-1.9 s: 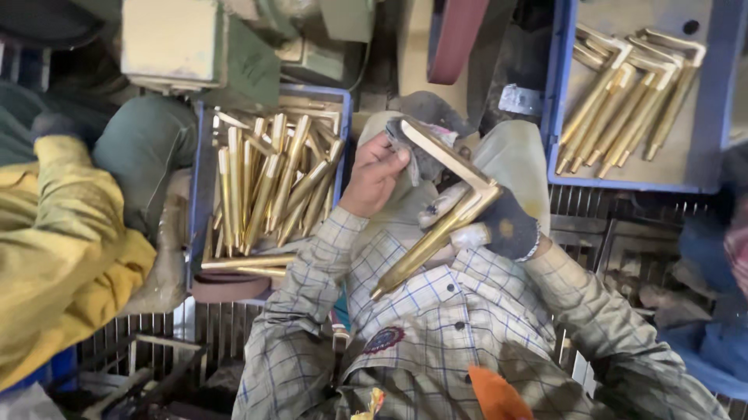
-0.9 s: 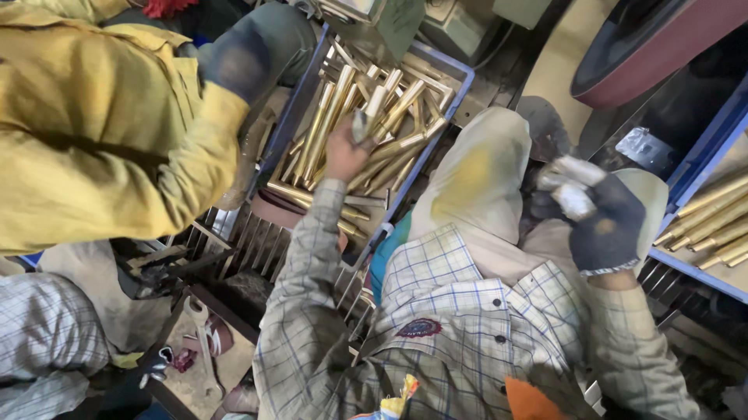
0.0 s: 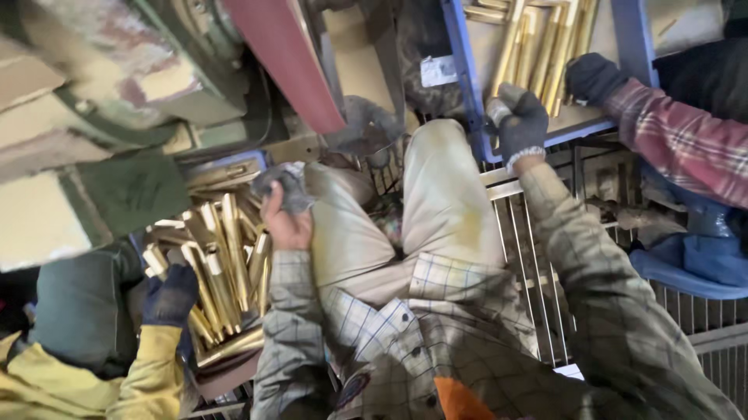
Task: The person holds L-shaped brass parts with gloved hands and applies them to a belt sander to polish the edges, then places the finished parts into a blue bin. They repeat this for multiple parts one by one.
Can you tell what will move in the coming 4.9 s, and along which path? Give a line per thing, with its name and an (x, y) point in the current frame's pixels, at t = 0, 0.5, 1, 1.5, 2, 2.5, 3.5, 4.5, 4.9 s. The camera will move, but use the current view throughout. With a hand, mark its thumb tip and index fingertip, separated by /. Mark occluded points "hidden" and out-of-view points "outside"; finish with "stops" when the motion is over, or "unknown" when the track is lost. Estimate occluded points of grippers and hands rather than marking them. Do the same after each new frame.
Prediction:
L-shaped brass part: (508, 44) (508, 44) (508, 72) (487, 196) (464, 270) (480, 231) (445, 173) stops
grey cloth pad: (284, 187) (281, 184) (281, 189) (362, 165) (356, 248) (331, 245) (360, 167) (366, 162) (356, 193)
left hand: (275, 182)/(275, 170) (273, 182)/(272, 170) (269, 184)/(275, 173) (386, 185)/(359, 151) (368, 245)/(365, 233) (292, 257)/(321, 223) (370, 165)/(366, 155) (369, 159)/(372, 154) (373, 216)/(356, 180)
right hand: (493, 105)/(501, 91) (477, 67)/(516, 45) (527, 60)/(521, 59) (499, 217)/(483, 202) (494, 317)/(454, 263) (447, 241)/(448, 217) (392, 205)/(399, 188) (395, 205)/(401, 181) (405, 199)/(406, 181)

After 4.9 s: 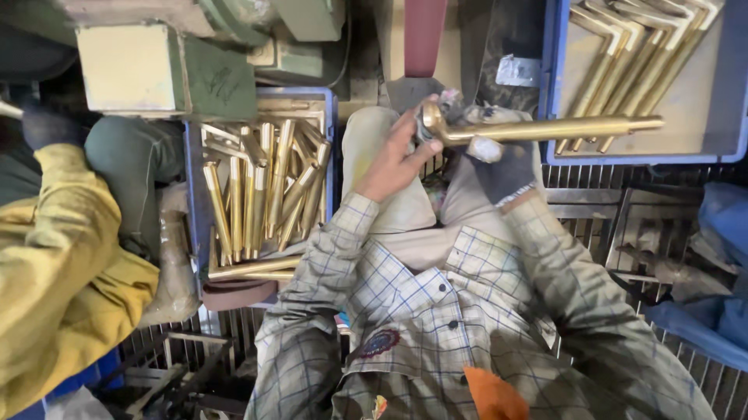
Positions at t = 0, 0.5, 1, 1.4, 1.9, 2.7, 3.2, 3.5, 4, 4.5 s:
L-shaped brass part: (520, 131) (509, 119) (509, 124) (511, 122) (511, 100) (512, 64) (502, 37) (530, 60) (556, 211) (540, 115)
grey cloth pad: (428, 117) (428, 107) (427, 110) (426, 115) (425, 116) (429, 115) (436, 112) (439, 116) (433, 156) (436, 124)
left hand: (437, 145)/(432, 103) (433, 116)/(431, 104) (431, 108)/(434, 110) (431, 111)/(432, 120) (431, 105)/(435, 113) (433, 107)/(439, 109) (434, 100)/(441, 107) (439, 114)/(444, 113) (440, 173)/(448, 158) (431, 122)/(439, 113)
right hand: (465, 149)/(472, 129) (499, 116)/(486, 109) (454, 159)/(469, 134) (460, 159)/(466, 141) (475, 140)/(479, 116) (501, 91)/(491, 79) (502, 81)/(488, 66) (493, 97)/(499, 61) (511, 218)/(527, 163) (481, 140)/(495, 114)

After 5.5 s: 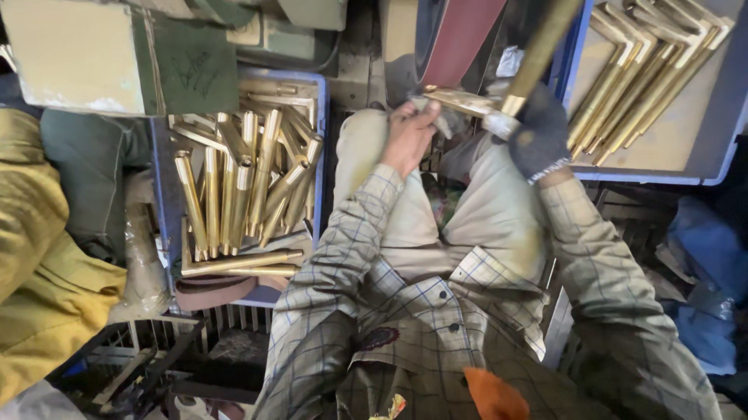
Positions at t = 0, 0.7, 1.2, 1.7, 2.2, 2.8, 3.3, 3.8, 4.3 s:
L-shaped brass part: (526, 76) (522, 84) (520, 70) (503, 65) (521, 76) (591, 262) (640, 234) (689, 11) outside
grey cloth pad: (437, 114) (433, 117) (435, 113) (424, 113) (429, 118) (448, 193) (425, 179) (413, 40) (427, 9)
left hand: (435, 103)/(437, 98) (436, 108)/(439, 102) (434, 100)/(439, 94) (423, 98)/(429, 98) (433, 103)/(436, 107) (439, 188)/(453, 179) (429, 208)/(419, 154) (431, 59)/outside (435, 19)/outside
right hand: (488, 117)/(499, 87) (483, 118)/(493, 94) (480, 115)/(489, 101) (478, 111)/(479, 99) (474, 116)/(479, 112) (540, 254)/(553, 232) (560, 263)/(580, 218) (615, 63)/(626, 42) (646, 20)/(618, 2)

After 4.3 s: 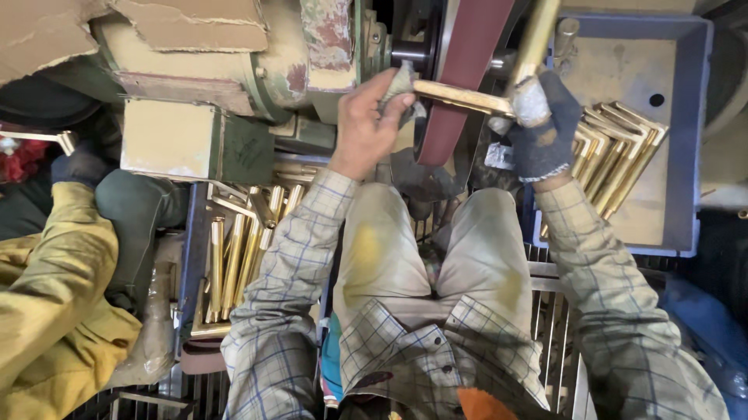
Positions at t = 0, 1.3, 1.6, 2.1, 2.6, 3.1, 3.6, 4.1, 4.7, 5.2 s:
L-shaped brass part: (532, 56) (519, 56) (522, 56) (493, 84) (493, 90) (506, 98) (579, 159) (590, 217) (426, 180) (432, 162)
grey cloth pad: (402, 90) (402, 93) (406, 91) (382, 86) (386, 83) (399, 86) (418, 192) (449, 209) (407, 204) (404, 182)
left hand: (407, 95)/(398, 72) (407, 91)/(403, 71) (414, 91)/(406, 76) (387, 81)/(374, 76) (391, 76)/(380, 72) (406, 86)/(390, 84) (424, 205)/(418, 169) (461, 231)/(443, 159) (451, 223)/(440, 192) (439, 210)/(431, 165)
right hand: (528, 89)/(516, 84) (525, 74)/(508, 76) (528, 77)/(510, 78) (512, 71)/(498, 70) (498, 92)/(511, 75) (513, 79)/(505, 87) (548, 189)/(570, 144) (537, 213)/(519, 178) (517, 255)/(491, 216) (535, 208)/(499, 200)

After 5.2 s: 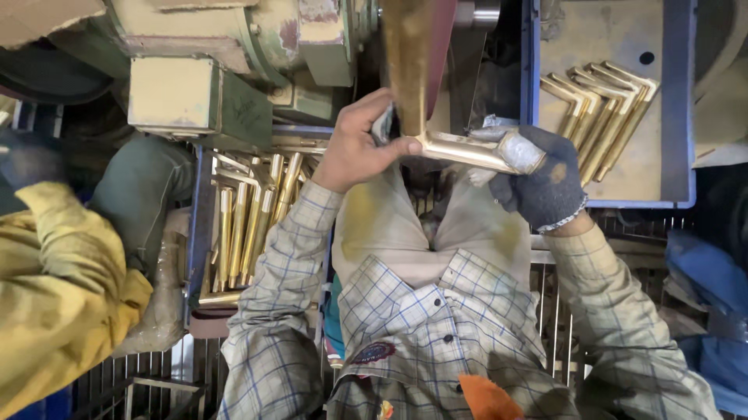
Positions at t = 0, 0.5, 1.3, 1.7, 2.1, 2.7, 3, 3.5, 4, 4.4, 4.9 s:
L-shaped brass part: (410, 99) (397, 5) outside outside (400, 1) (399, 3) (375, 8) (368, 15) (375, 29) (372, 37) (424, 235)
grey cloth pad: (385, 123) (371, 12) (355, 7) (365, 5) (379, 3) (376, 4) (358, 29) (354, 35) (363, 51) (349, 71) (406, 200)
left hand: (420, 148)/(411, 104) (407, 25)/outside (383, 7)/outside (393, 7)/(390, 9) (405, 0)/(400, 5) outside/(398, 4) (379, 0)/(382, 6) outside/(383, 2) (378, 9)/(383, 9) (369, 53)/(373, 54) (425, 215)/(423, 179)
right hand: (510, 135)/(479, 136) (498, 59)/(519, 16) (471, 39)/(490, 23) (480, 37)/(498, 27) (488, 30)/(504, 38) (489, 30)/(515, 39) (464, 35)/(487, 40) (457, 29)/(482, 36) (458, 28)/(489, 46) (465, 96)/(487, 86) (520, 168)/(534, 124)

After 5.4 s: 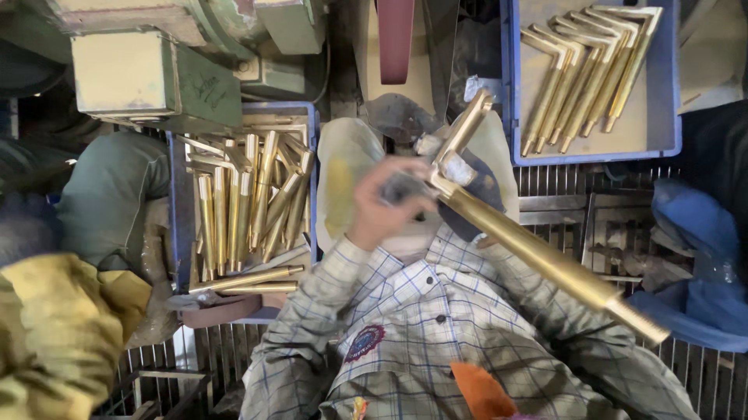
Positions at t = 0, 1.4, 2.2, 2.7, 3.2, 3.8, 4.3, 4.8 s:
L-shaped brass part: (491, 222) (419, 201) (373, 144) (361, 127) (356, 115) (352, 109) (356, 117) (396, 225)
grey cloth pad: (404, 188) (361, 104) (394, 112) (377, 111) (372, 104) (381, 100) (389, 97) (392, 128)
left hand: (424, 188)/(418, 163) (339, 88)/(361, 92) (395, 104)/(408, 107) (390, 93)/(400, 93) (390, 92)/(398, 90) (391, 94)/(397, 90) (391, 100)/(396, 94) (395, 141)/(396, 116)
right hand: (467, 154)/(431, 145) (443, 182)/(425, 164) (400, 126)/(384, 124) (389, 113)/(376, 108) (383, 95)/(373, 94) (382, 91)/(371, 91) (385, 106)/(375, 103) (415, 215)/(402, 201)

